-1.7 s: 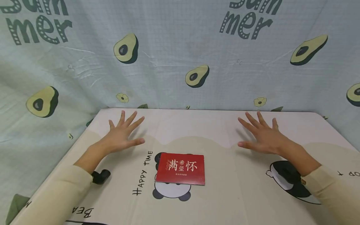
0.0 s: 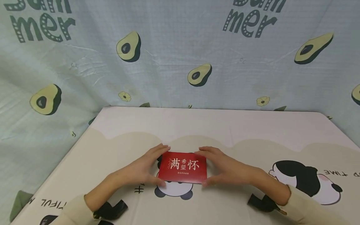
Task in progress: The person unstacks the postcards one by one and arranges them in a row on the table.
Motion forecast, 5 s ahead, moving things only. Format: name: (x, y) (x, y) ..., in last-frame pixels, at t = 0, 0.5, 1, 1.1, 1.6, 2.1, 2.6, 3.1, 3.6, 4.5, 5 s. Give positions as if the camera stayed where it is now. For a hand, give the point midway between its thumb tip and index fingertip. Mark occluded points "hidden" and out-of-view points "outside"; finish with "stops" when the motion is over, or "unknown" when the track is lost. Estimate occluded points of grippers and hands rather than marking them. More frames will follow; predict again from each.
red postcard with large characters 满怀希望: (182, 167) (183, 168) (183, 168) (183, 168) (183, 166) (182, 163) (181, 157) (173, 140) (164, 129) (147, 116) (143, 117)
left hand: (167, 165) (167, 167) (167, 166) (167, 166) (167, 164) (167, 162) (165, 155) (156, 139) (151, 129) (138, 115) (135, 116)
right hand: (196, 169) (195, 172) (194, 172) (195, 172) (194, 170) (194, 167) (193, 161) (187, 146) (178, 134) (158, 121) (153, 120)

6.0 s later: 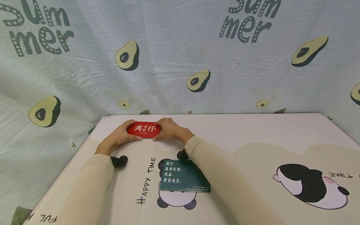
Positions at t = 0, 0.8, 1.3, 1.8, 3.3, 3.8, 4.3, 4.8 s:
left hand: (136, 129) (136, 130) (135, 129) (135, 128) (169, 165) (169, 175) stops
right hand: (152, 132) (152, 132) (153, 131) (154, 130) (191, 157) (196, 174) (197, 177) (197, 177)

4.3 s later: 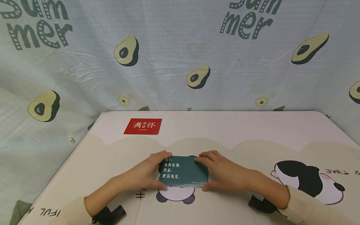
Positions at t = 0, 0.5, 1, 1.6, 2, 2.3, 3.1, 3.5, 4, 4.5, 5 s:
green postcard with four lines of text: (183, 171) (183, 171) (182, 162) (182, 147) (181, 140) (180, 136) (178, 128) stops
left hand: (168, 171) (169, 170) (166, 161) (165, 148) (163, 139) (162, 136) (162, 129) stops
right hand: (196, 173) (196, 173) (194, 167) (195, 152) (195, 143) (193, 140) (190, 131) (189, 132) stops

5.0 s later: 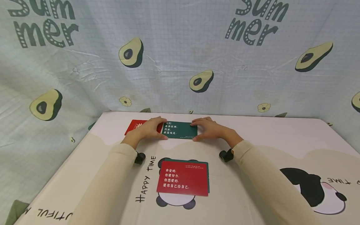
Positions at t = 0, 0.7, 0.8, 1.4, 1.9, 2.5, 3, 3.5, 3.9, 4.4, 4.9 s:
left hand: (165, 130) (165, 130) (165, 130) (165, 129) (168, 125) (172, 147) (171, 173) (170, 177) (168, 175) (170, 177) (168, 172)

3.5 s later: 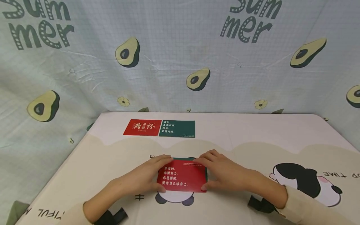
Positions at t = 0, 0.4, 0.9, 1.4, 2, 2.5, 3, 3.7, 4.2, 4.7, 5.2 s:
red postcard with four lines of text: (182, 176) (182, 175) (181, 175) (181, 173) (184, 163) (191, 152) (197, 144) (210, 129) (214, 126) stops
left hand: (168, 175) (166, 173) (168, 175) (166, 170) (168, 161) (173, 152) (179, 144) (192, 129) (196, 127) (198, 127) (198, 130)
right hand: (195, 175) (194, 176) (194, 176) (193, 176) (196, 168) (202, 158) (210, 149) (221, 133) stops

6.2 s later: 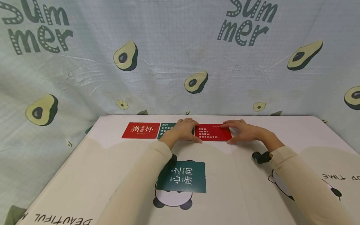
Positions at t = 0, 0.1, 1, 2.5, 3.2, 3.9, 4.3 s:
left hand: (198, 133) (198, 133) (198, 132) (172, 162) (169, 177) stops
right hand: (222, 135) (222, 135) (222, 135) (209, 152) (194, 172) (190, 176) (189, 176)

